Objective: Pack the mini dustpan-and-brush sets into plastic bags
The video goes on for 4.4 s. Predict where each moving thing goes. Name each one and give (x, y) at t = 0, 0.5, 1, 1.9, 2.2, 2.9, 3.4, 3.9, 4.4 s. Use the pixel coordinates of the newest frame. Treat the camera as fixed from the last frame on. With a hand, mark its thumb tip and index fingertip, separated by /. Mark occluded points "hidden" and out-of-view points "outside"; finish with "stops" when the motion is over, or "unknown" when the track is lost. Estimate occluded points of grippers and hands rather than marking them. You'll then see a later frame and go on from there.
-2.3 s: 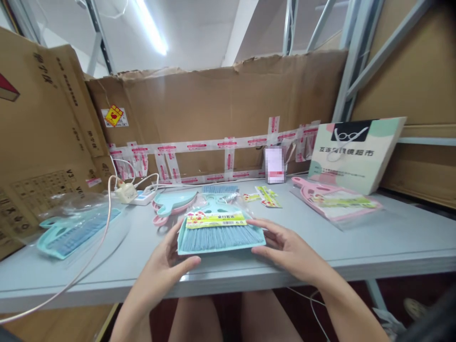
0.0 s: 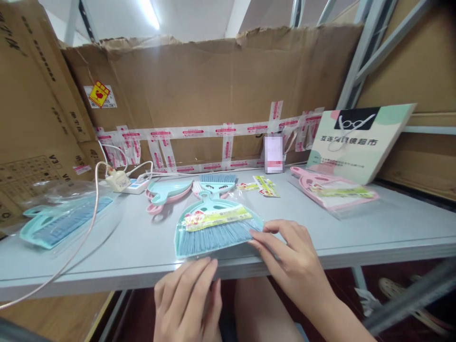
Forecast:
teal dustpan-and-brush set in clear bag: (216, 225) (216, 217) (212, 223) (221, 226) (225, 226) (233, 225) (230, 218) (229, 213) (236, 215)
left hand: (207, 276)/(216, 265) (188, 255)/(193, 246) (190, 254)/(203, 254) (207, 270)/(220, 260) (209, 264)/(220, 263) (212, 251)/(221, 258) (212, 243)/(219, 250) (212, 236)/(216, 243) (213, 235)/(218, 246)
right hand: (257, 239)/(251, 237) (256, 235)/(252, 236) (257, 243)/(231, 235) (240, 279)/(240, 272) (251, 271)/(259, 269) (258, 258)/(269, 257) (260, 241)/(274, 240) (270, 231)/(280, 235) (282, 231)/(294, 235)

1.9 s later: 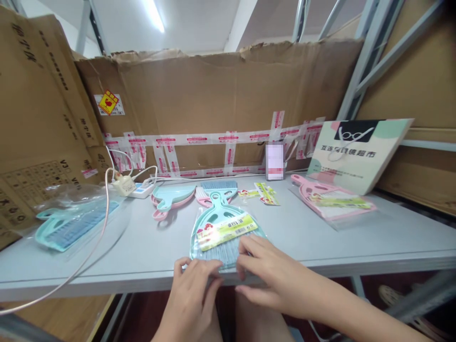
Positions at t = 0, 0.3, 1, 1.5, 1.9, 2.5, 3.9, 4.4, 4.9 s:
teal dustpan-and-brush set in clear bag: (224, 234) (228, 235) (235, 234) (233, 227) (232, 222) (239, 225) (230, 218) (250, 207) (326, 189)
left hand: (211, 276)/(224, 267) (213, 271)/(223, 270) (215, 258)/(224, 265) (216, 250)/(222, 257) (215, 244)/(219, 250) (216, 243)/(221, 253) (205, 230)/(200, 237) (210, 232)/(202, 218) (198, 222)/(199, 209)
right hand: (242, 285)/(241, 279) (252, 278)/(259, 277) (259, 266)/(269, 265) (261, 249)/(274, 249) (271, 240)/(279, 245) (282, 243)/(292, 246) (258, 218)/(264, 214) (279, 203)/(278, 197) (350, 190)/(351, 189)

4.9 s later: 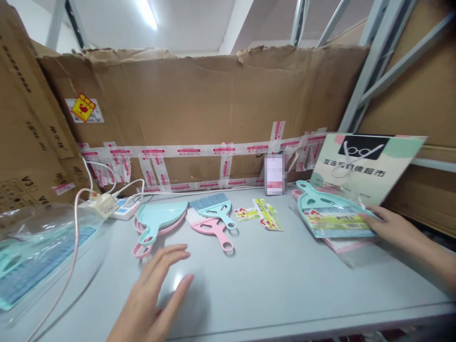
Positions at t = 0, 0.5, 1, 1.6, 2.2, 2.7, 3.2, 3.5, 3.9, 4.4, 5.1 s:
teal dustpan-and-brush set in clear bag: (333, 214) (319, 210) stops
teal dustpan: (160, 215) (152, 214) (165, 204) (233, 213) (220, 261) (217, 255) (218, 267) (217, 265) (221, 267) (222, 270) (220, 271)
teal brush with blue bristles: (215, 207) (215, 207) (215, 207) (215, 207) (215, 207) (228, 169) (209, 233) (208, 238) (213, 244) (215, 249) (215, 250)
left hand: (186, 279)/(188, 257) (181, 218)/(179, 221) (163, 207)/(165, 211) (196, 217)/(202, 202) (206, 227)/(212, 221) (203, 220)/(204, 214) (197, 213)/(206, 214) (205, 221)/(212, 218) (210, 227)/(214, 235) (214, 233)/(200, 245) (213, 232)/(210, 246)
right hand: (358, 213)/(358, 211) (351, 198)/(363, 190) (258, 192)/(257, 185) (248, 202)/(244, 196) (238, 210)/(228, 198) (249, 172)/(243, 173) (220, 211)/(217, 213) (220, 215)/(218, 218) (214, 220)/(214, 215) (211, 225)/(214, 230) (260, 209)/(259, 200)

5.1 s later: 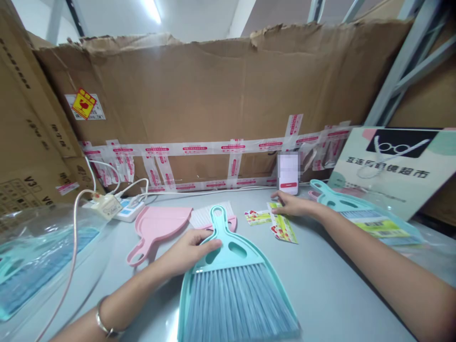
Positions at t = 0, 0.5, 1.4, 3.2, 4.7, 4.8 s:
teal dustpan: (234, 290) (221, 247) (220, 236) (233, 225) (227, 238) (224, 235)
teal brush with blue bristles: (229, 271) (216, 236) (217, 225) (226, 214) (223, 223) (221, 219)
yellow-green label card: (281, 223) (279, 172) (234, 234) (238, 226) (228, 228) (222, 227)
left hand: (223, 242)/(220, 257) (208, 218)/(210, 221) (222, 235)/(207, 217) unknown
right hand: (272, 212)/(270, 202) (282, 163)/(284, 176) (239, 215)/(259, 194) (245, 205)/(240, 201) (244, 217)/(242, 211) unknown

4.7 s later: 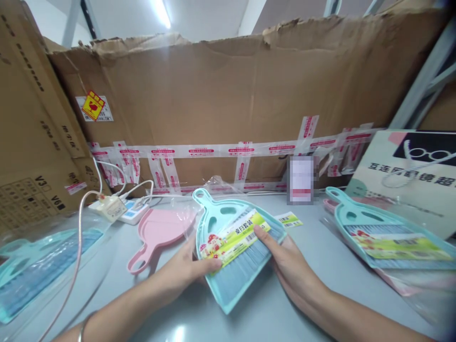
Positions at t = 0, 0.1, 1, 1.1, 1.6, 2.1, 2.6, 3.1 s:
teal dustpan: (234, 249) (231, 246) (225, 228) (227, 227) (229, 227) (227, 226) (229, 218) (226, 205)
teal brush with blue bristles: (229, 233) (227, 228) (224, 219) (226, 218) (227, 217) (226, 217) (229, 212) (224, 196)
yellow-green label card: (235, 239) (229, 238) (224, 223) (226, 222) (228, 221) (225, 222) (228, 216) (224, 210)
clear plastic bag: (214, 204) (217, 208) (223, 220) (225, 222) (227, 226) (226, 233) (228, 220) (226, 210)
left hand: (224, 261)/(218, 230) (218, 254)/(217, 230) (213, 247)/(213, 227) (212, 244)/(211, 233) (200, 226)/(200, 228) (203, 266)/(210, 231) (201, 228)/(208, 232) (197, 225)/(187, 208)

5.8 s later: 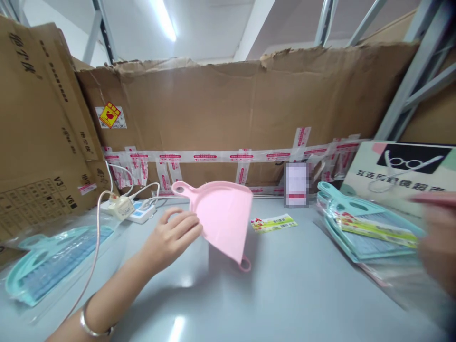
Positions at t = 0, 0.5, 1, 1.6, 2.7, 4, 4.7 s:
pink dustpan: (222, 217) (242, 236) (221, 222) (206, 205) (242, 244) (231, 244) (224, 231)
pink brush with white bristles: (242, 260) (242, 260) (242, 260) (229, 245) (240, 240) (230, 235) (221, 219)
yellow-green label card: (274, 223) (274, 223) (274, 223) (274, 223) (274, 223) hidden (235, 231)
left hand: (189, 228)/(204, 232) (203, 231)/(215, 220) (189, 221)/(198, 211) (183, 216)/(187, 197) (218, 244)/(224, 222) (213, 232)/(216, 218) (205, 221)/(205, 213)

